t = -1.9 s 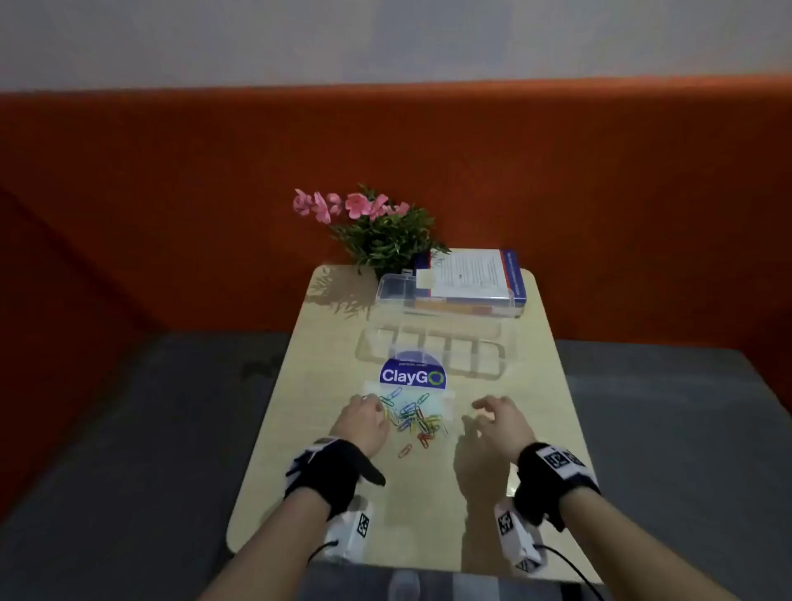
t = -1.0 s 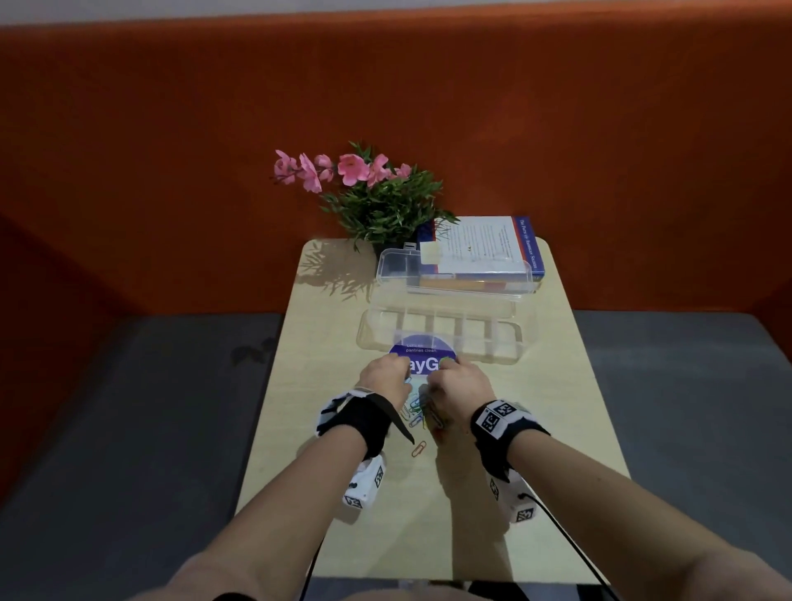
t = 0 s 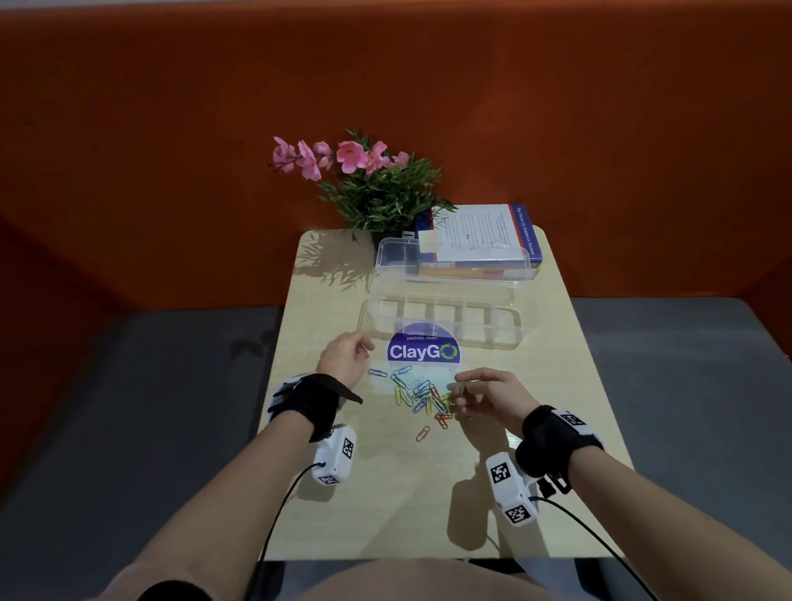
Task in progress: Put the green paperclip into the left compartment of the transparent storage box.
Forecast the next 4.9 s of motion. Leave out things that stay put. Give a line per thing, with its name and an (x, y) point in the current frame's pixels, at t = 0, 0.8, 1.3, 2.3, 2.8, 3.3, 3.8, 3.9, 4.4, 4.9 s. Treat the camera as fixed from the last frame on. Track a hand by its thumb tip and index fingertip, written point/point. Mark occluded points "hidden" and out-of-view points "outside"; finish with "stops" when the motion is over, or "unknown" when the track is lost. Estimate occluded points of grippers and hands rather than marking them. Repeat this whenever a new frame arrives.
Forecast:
bunch of green paperclips: (454, 395) hidden hidden (451, 398) hidden hidden hidden hidden (466, 407) (467, 403)
left hand: (358, 350)/(371, 349) (398, 381)/(396, 378) (391, 373)/(401, 365) (386, 384)/(403, 369) (409, 378)/(411, 392) (424, 406)/(420, 394) (418, 392)/(416, 384) (412, 386)/(415, 376) (421, 396)/(423, 387) (419, 396)/(423, 395)
right hand: (465, 389)/(456, 382) (433, 386)/(434, 387) (429, 385)/(428, 380) (456, 399)/(453, 387) (437, 394)/(438, 403) (472, 411)/(468, 410) (446, 419)/(446, 415) (453, 415)/(453, 413) (468, 404)/(475, 405) (464, 399)/(475, 400)

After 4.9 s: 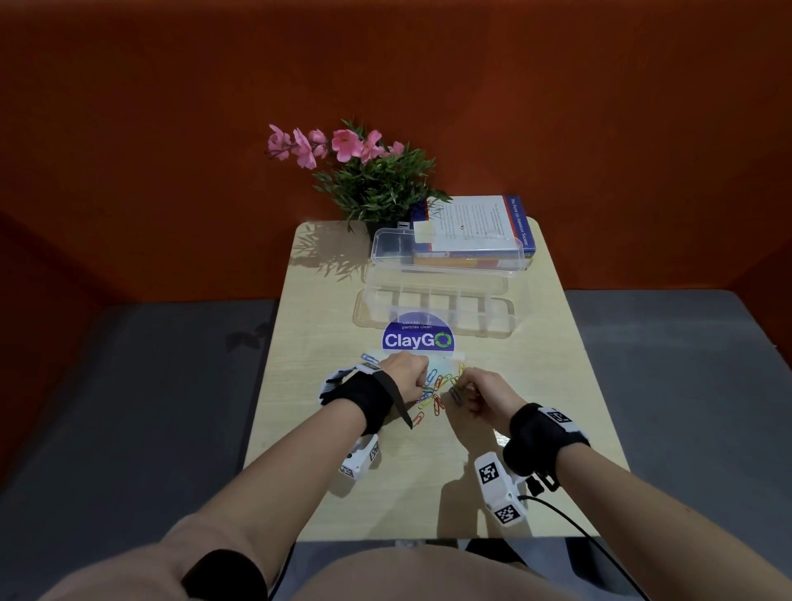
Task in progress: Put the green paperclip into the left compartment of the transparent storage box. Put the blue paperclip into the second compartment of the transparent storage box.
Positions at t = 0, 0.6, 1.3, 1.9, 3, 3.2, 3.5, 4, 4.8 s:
bunch of green paperclips: hidden (399, 343) (382, 289) (380, 291) (385, 305) stops
bunch of green paperclips: (463, 389) (462, 382) (477, 377) (463, 344) (387, 306) stops
bunch of blue paperclips: hidden hidden (423, 395) (423, 395) (431, 376) hidden hidden hidden (455, 391)
left hand: (416, 383)/(420, 381) (407, 347)/(406, 350) (382, 283)/(384, 277) (380, 284)/(388, 289) (363, 362)/(376, 358) (366, 359)/(373, 359) (370, 360)/(382, 361) (393, 357)/(392, 353) (390, 373)/(399, 369)
right hand: (460, 385)/(470, 385) (453, 374)/(448, 361) (465, 365)/(462, 362) (448, 331)/(440, 329) (430, 385)/(425, 380) (435, 383)/(432, 382) (439, 373)/(440, 376) (427, 389)/(423, 390) (461, 370)/(454, 373)

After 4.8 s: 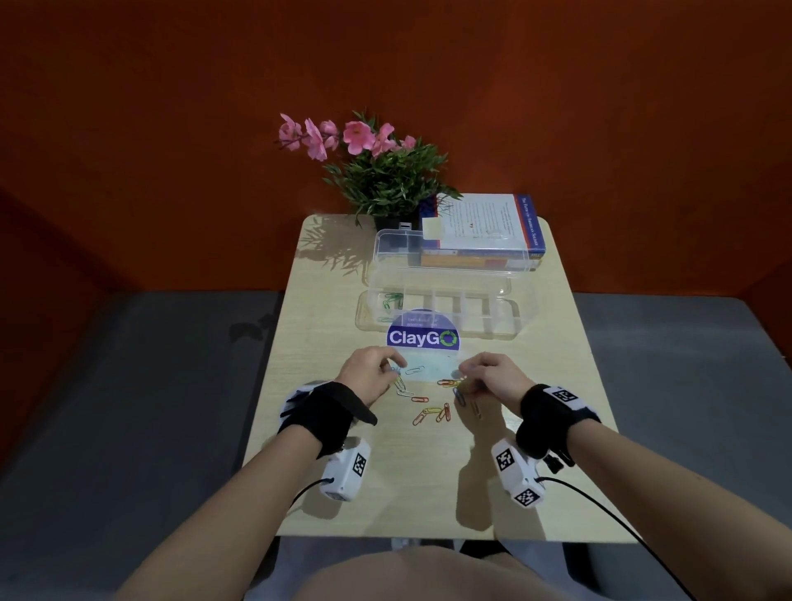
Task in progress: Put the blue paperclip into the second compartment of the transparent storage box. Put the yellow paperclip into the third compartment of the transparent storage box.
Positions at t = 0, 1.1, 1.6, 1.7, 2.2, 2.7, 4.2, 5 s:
bunch of blue paperclips: (395, 368) (412, 297) stops
bunch of blue paperclips: (459, 390) (476, 354) (437, 296) (427, 286) (426, 304) stops
left hand: (394, 370)/(404, 366) (417, 299)/(418, 296) (399, 302)/(407, 306) (392, 316)/(397, 317) (405, 389)/(419, 371) (429, 377)/(433, 368) (434, 368)/(435, 368) (373, 400)/(384, 381)
right hand: (466, 369)/(459, 372) (467, 342)/(458, 335) (436, 287)/(427, 280) (425, 277)/(423, 276) (469, 369)/(463, 357) (464, 368)/(466, 373) (454, 391)/(455, 384) (446, 378)/(445, 374)

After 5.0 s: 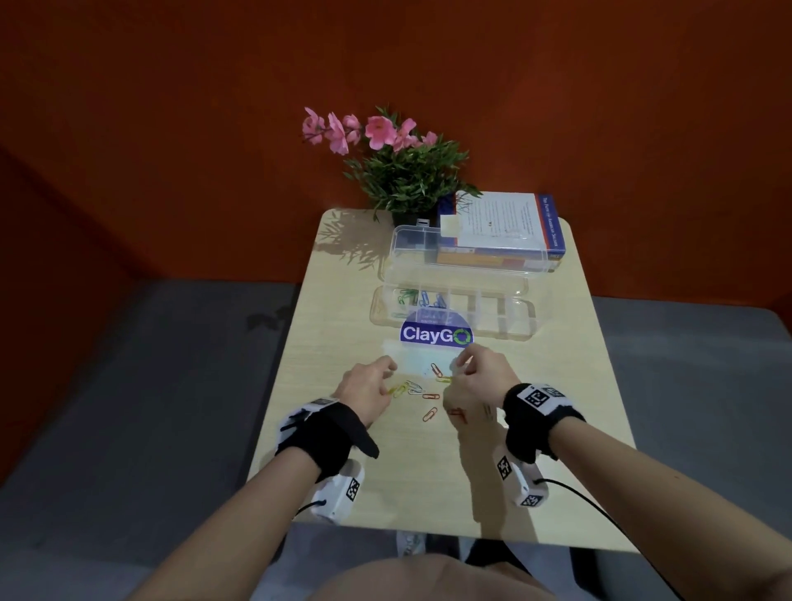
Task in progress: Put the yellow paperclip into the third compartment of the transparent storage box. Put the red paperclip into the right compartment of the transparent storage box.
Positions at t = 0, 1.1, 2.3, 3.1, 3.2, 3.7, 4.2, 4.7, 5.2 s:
bunch of yellow paperclips: (447, 378) (473, 308) (458, 301) stops
bunch of yellow paperclips: (398, 388) (395, 375) (428, 321) (456, 303) stops
white paperclip: (488, 407) (488, 407) hidden (485, 389) (486, 387) (503, 321) (491, 305) stops
white paperclip: (415, 388) (415, 388) (415, 388) (421, 381) (421, 378) (439, 346) (459, 312) (493, 300) (489, 306)
left hand: (384, 394)/(396, 376) (386, 375)/(390, 376) (429, 330)/(434, 332) (420, 377)/(426, 371) (420, 375)/(421, 372) (406, 379)/(413, 377) (457, 318)/(459, 313) (492, 291)/(498, 294) (398, 370)/(410, 367)
right hand: (458, 376)/(457, 371) (472, 308)/(477, 304) (488, 399)/(492, 395) (485, 390)/(488, 396) (489, 392)/(489, 397) (504, 319)/(506, 316) (542, 319)/(524, 304) (558, 385)/(545, 375) (484, 380)/(488, 376)

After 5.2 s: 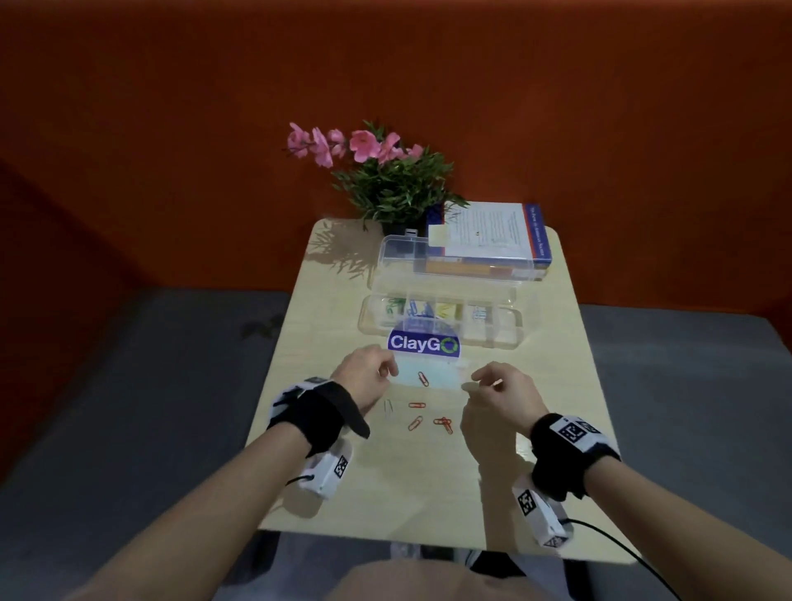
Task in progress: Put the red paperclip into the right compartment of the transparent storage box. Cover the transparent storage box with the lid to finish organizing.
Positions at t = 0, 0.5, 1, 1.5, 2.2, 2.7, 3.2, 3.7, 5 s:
transparent storage box with hinged lid: (450, 291) (450, 291) (450, 291) (450, 291) (450, 291) (450, 291) (450, 291) (450, 291) (450, 331)
white paperclip: (389, 405) (382, 404) (383, 388) (459, 308) hidden hidden hidden hidden hidden
bunch of red paperclips: (443, 424) (436, 426) (428, 429) (459, 423) (534, 323) (515, 310) stops
red paperclip: hidden hidden hidden (455, 424) (455, 424) (457, 425) (494, 345) (512, 316) hidden
left hand: (383, 379)/(395, 376) (383, 414)/(383, 404) (388, 397)/(383, 390) (457, 310)/(457, 306) (462, 321)/(464, 319) (453, 432)/(456, 420) (497, 351)/(495, 352) (436, 277)/(441, 275) (389, 319)/(390, 286)
right hand: (468, 389)/(473, 384) (405, 401)/(411, 398) (428, 433)/(435, 444) (475, 446)/(477, 463) (534, 325)/(527, 318) (552, 313)/(526, 303) (588, 377)/(566, 366) (554, 285)/(547, 283) (522, 330)/(516, 311)

